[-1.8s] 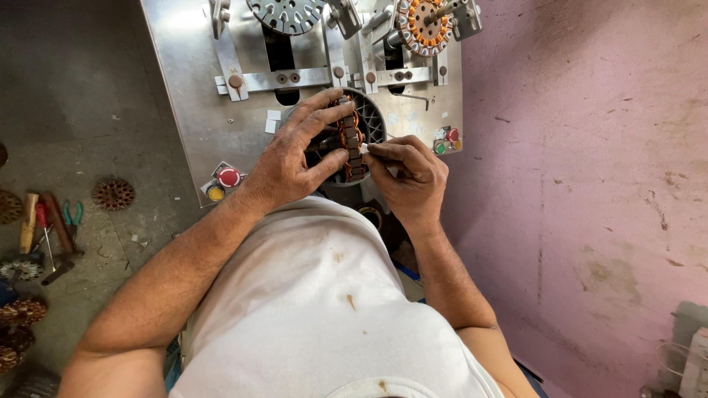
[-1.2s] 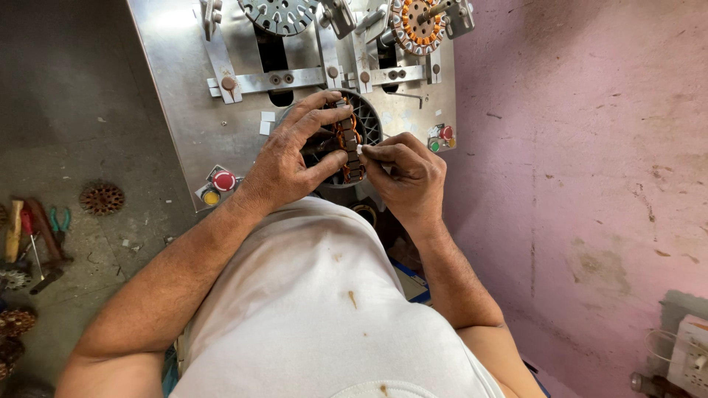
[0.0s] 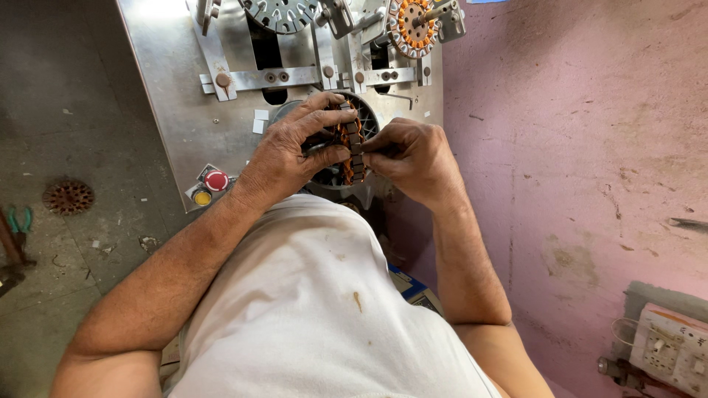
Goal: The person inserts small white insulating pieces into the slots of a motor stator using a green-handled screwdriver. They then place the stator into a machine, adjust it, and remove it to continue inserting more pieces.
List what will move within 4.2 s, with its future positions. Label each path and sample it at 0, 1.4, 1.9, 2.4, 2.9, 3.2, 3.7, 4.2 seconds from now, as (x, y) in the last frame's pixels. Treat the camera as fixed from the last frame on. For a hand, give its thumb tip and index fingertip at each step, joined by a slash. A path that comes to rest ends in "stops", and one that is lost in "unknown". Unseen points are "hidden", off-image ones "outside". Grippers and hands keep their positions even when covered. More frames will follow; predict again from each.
copper-wound stator with two coil rings and shaft: (352, 142) (347, 143) (350, 144) (347, 142) (339, 150) (341, 146) (342, 141) (337, 141)
green-handled screwdriver: hidden hidden hidden hidden hidden (399, 142) (406, 185) (382, 195)
left hand: (350, 160)/(353, 116) (342, 161)/(338, 146) (342, 156)/(339, 143) (325, 137)/(321, 125) (351, 206)/(346, 105) (344, 203)/(350, 116) (334, 171)/(351, 115) (331, 170)/(346, 121)
right hand: (366, 158)/(368, 149) (358, 159)/(360, 146) (362, 152)/(367, 140) (395, 140)/(398, 134) (367, 159)/(368, 143) (382, 150)/(389, 138) (370, 175)/(395, 169) (350, 170)/(371, 173)

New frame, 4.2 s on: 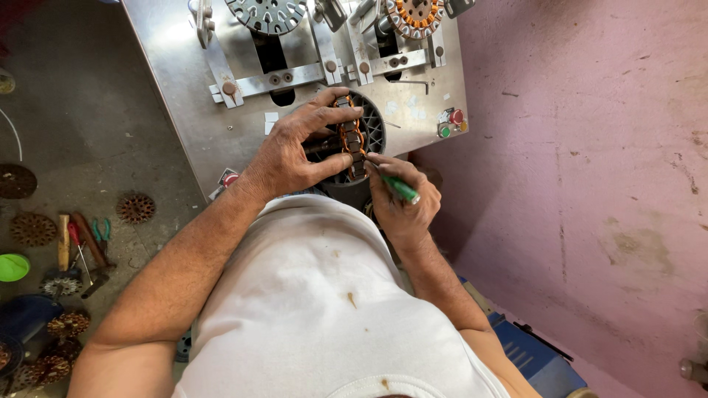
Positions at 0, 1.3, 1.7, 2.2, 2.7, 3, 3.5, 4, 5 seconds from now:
green-handled screwdriver: (394, 184) (389, 154) (404, 150) (415, 119) (387, 123) stops
small white insulating piece: hidden hidden hidden hidden hidden hidden (462, 123) (389, 201) (355, 205)
left hand: (348, 164)/(358, 113) (354, 181)/(327, 160) (353, 180)/(326, 167) (315, 181)/(293, 142) (295, 169)/(261, 151) (297, 171)/(264, 162) (332, 156)/(321, 152) (382, 206)/(378, 198) (349, 211)/(343, 204)
right hand: (366, 162)/(387, 163) (363, 151)/(381, 143) (372, 147)/(392, 141) (411, 139)/(417, 121) (438, 123)/(437, 118) (438, 133)/(446, 122) (441, 122)/(448, 115) (390, 205)/(396, 198) (360, 208)/(362, 199)

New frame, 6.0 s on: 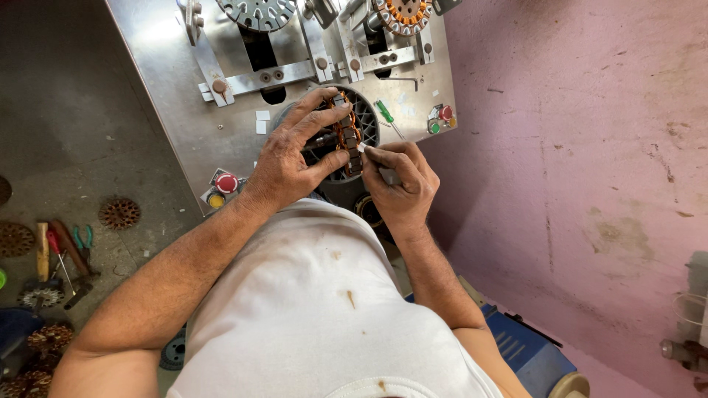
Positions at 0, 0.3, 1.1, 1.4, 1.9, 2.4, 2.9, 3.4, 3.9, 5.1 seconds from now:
left hand: (349, 161)/(347, 111) (343, 157)/(347, 116) (340, 150)/(340, 108) (341, 150)/(341, 109) (345, 158)/(342, 104) (330, 152)/(320, 127) (332, 158)/(327, 143) (331, 156)/(329, 139) (330, 141)/(328, 133) (328, 146)/(319, 129)
right hand: (365, 155)/(371, 151) (365, 157)/(367, 150) (364, 148)/(363, 140) (365, 147)/(363, 140) (360, 146)/(365, 140) (359, 147)/(358, 137) (355, 152)/(355, 144) (351, 150)/(352, 142) (353, 141)/(352, 126) (346, 140)/(345, 124)

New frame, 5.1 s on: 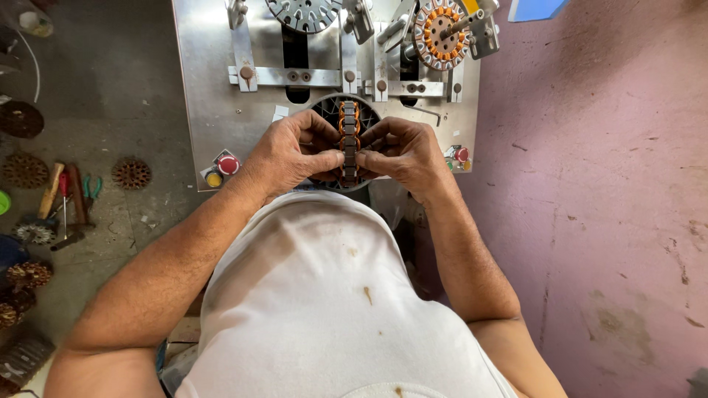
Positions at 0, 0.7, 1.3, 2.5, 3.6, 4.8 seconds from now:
copper-wound stator with two coil rings and shaft: (350, 142) (286, 140) (277, 157) stops
grey plastic spool: (343, 142) (288, 137) (280, 153) stops
stator with single copper coil ring: (442, 34) (442, 34) (442, 34) (452, 12) (460, 39) (449, 21)
left hand: (341, 158)/(336, 141) (238, 122)/(242, 118) (213, 98)/(205, 92) (461, 19)/(452, 12) (457, 39)/(456, 42) (461, 43)/(461, 44)
right hand: (359, 155)/(362, 140) (332, 152)/(332, 130) (374, 148)/(366, 131) (478, 23)/(476, 9) (450, 162)/(469, 151) (459, 165)/(461, 148)

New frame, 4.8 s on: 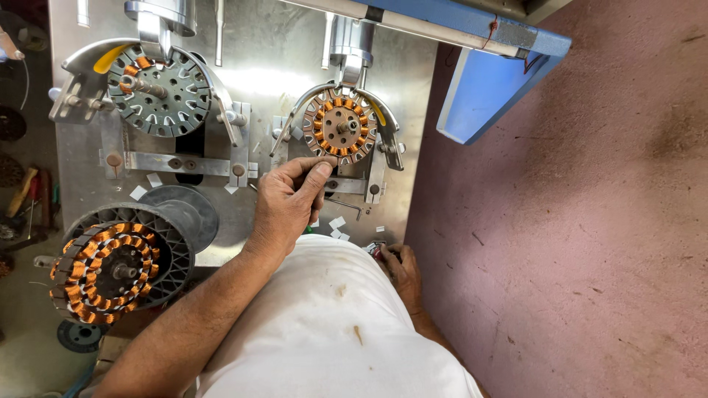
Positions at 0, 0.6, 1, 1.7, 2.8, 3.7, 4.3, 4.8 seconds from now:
small metal hex key: (346, 205) (346, 205) (346, 205) (343, 221) (367, 178) (350, 172) stops
left hand: (328, 169)/(336, 164) (321, 165)/(327, 162) (313, 168)/(316, 155) (302, 219)/(306, 209) (338, 139)/(322, 125) (302, 135)/(325, 133) (308, 136)/(324, 130) (309, 134)/(325, 130)
right hand: (375, 262)/(380, 244) (405, 205)/(411, 195) (401, 174)/(406, 168) (351, 234)/(360, 234) (362, 174)/(360, 165) (352, 175)/(347, 168) (337, 188)/(343, 198) (335, 184)/(340, 193)

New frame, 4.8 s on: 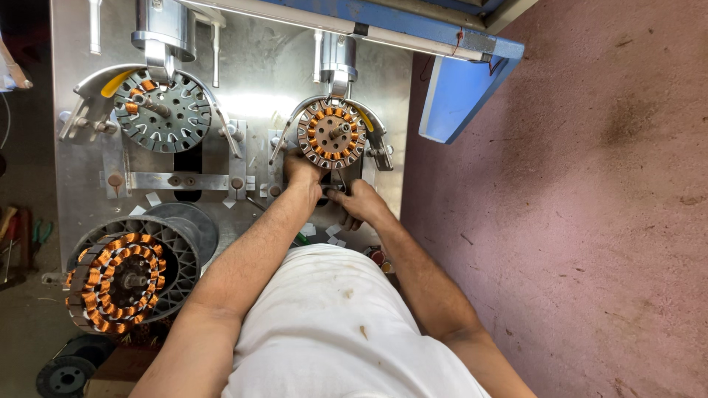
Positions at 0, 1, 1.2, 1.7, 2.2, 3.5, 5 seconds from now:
small metal hex key: (341, 181) (396, 194) (381, 176) (384, 183) stops
left hand: (302, 148)/(317, 143) (350, 169)/(294, 121) (354, 166)/(294, 118) (358, 163)/(298, 115) stops
right hand: (331, 192)/(335, 200) (394, 206)/(392, 227) (382, 195)/(389, 218) (365, 62)/(359, 64) (340, 48)/(332, 60) (342, 47)/(338, 58) (340, 52)/(342, 60)

